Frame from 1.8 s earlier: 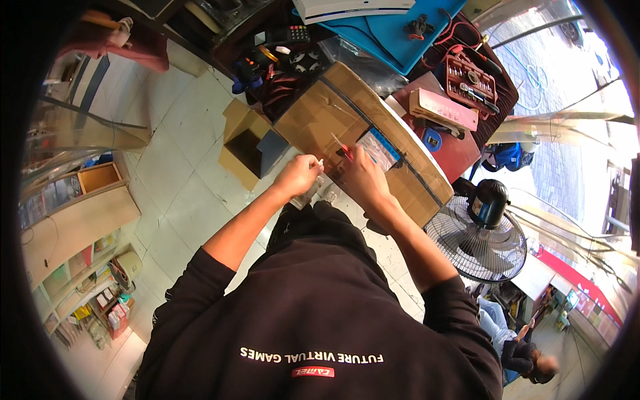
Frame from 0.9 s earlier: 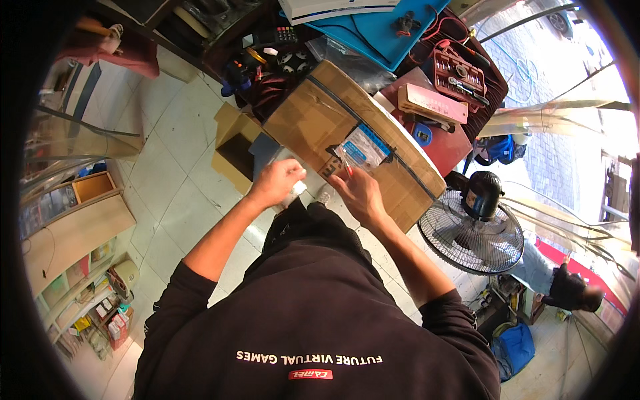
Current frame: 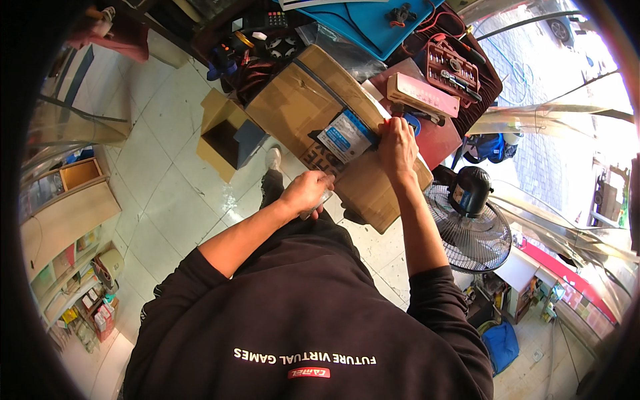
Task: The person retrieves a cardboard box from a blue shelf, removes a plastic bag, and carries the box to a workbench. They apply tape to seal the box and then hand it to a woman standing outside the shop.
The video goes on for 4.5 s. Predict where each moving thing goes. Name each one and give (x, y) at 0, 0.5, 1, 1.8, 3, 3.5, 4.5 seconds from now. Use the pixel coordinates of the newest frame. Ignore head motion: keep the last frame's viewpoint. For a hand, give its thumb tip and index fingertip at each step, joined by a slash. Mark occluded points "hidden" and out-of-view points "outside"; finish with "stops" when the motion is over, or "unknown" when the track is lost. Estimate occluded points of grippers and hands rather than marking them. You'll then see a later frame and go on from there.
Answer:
red-handled scissors: (385, 122) (376, 96) (325, 129) (346, 200) (385, 191) (389, 267) (463, 326)
roll of clear tape: (316, 201) (315, 203) (312, 202) (304, 201) (311, 100) (385, 242) (464, 311)
left hand: (332, 177)/(329, 191) (331, 176)/(329, 190) (330, 176)/(330, 188) (317, 177)/(319, 190) (316, 101)/(322, 104) (380, 262)/(381, 257) (464, 315)/(464, 312)
right hand: (382, 124)/(389, 126) (372, 107)/(384, 95) (337, 138)/(341, 123) (358, 201)/(364, 207) (377, 186)/(373, 187) (391, 266)/(391, 268) (465, 323)/(466, 323)

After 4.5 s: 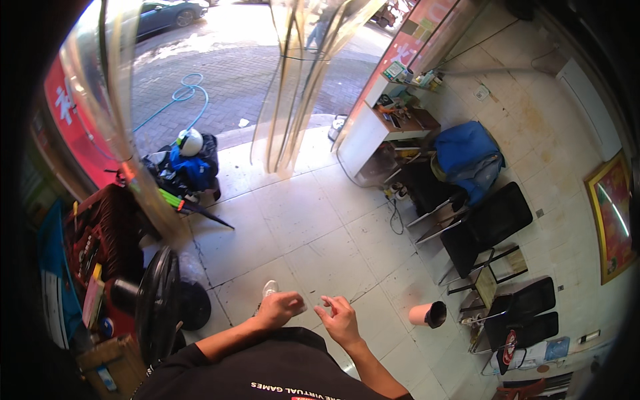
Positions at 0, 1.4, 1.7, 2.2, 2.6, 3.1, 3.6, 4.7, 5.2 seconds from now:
red-handled scissors: (326, 307) (394, 183) (397, 171) (402, 153) (387, 152) (367, 150) (370, 151) (385, 242) (337, 343)
roll of clear tape: (297, 305) (347, 73) (345, 69) (341, 51) (339, 44) (336, 38) hidden hidden hidden
left hand: (303, 306)/(299, 303) (349, 72)/(341, 68) (348, 68)/(339, 65) (342, 49)/(336, 48) (339, 43)/(337, 43) (334, 39)/(334, 39) (335, 61)/(334, 62) (400, 238)/(392, 240) (340, 349)/(334, 344)
right hand: (317, 307)/(326, 298) (392, 182)/(389, 187) (383, 177)/(381, 182) (395, 147)/(393, 150) (371, 136)/(368, 138) (366, 146)/(361, 147) (369, 149)/(365, 151) (383, 230)/(381, 248) (308, 332)/(303, 343)

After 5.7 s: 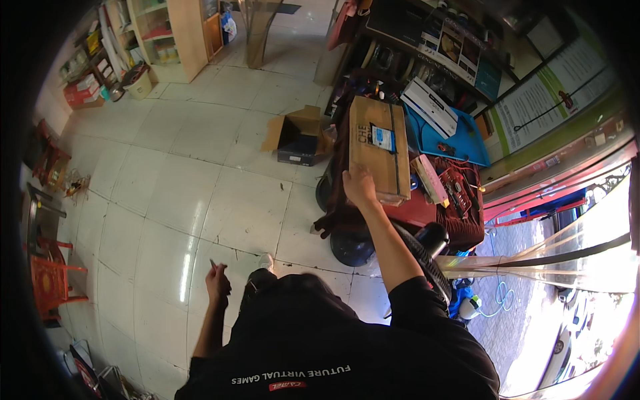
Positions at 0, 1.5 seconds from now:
red-handled scissors: (215, 269) (358, 107)
left hand: (222, 264)/(226, 268) (361, 107)/(360, 110)
right hand: (346, 171)/(351, 163) (394, 189)/(406, 199)

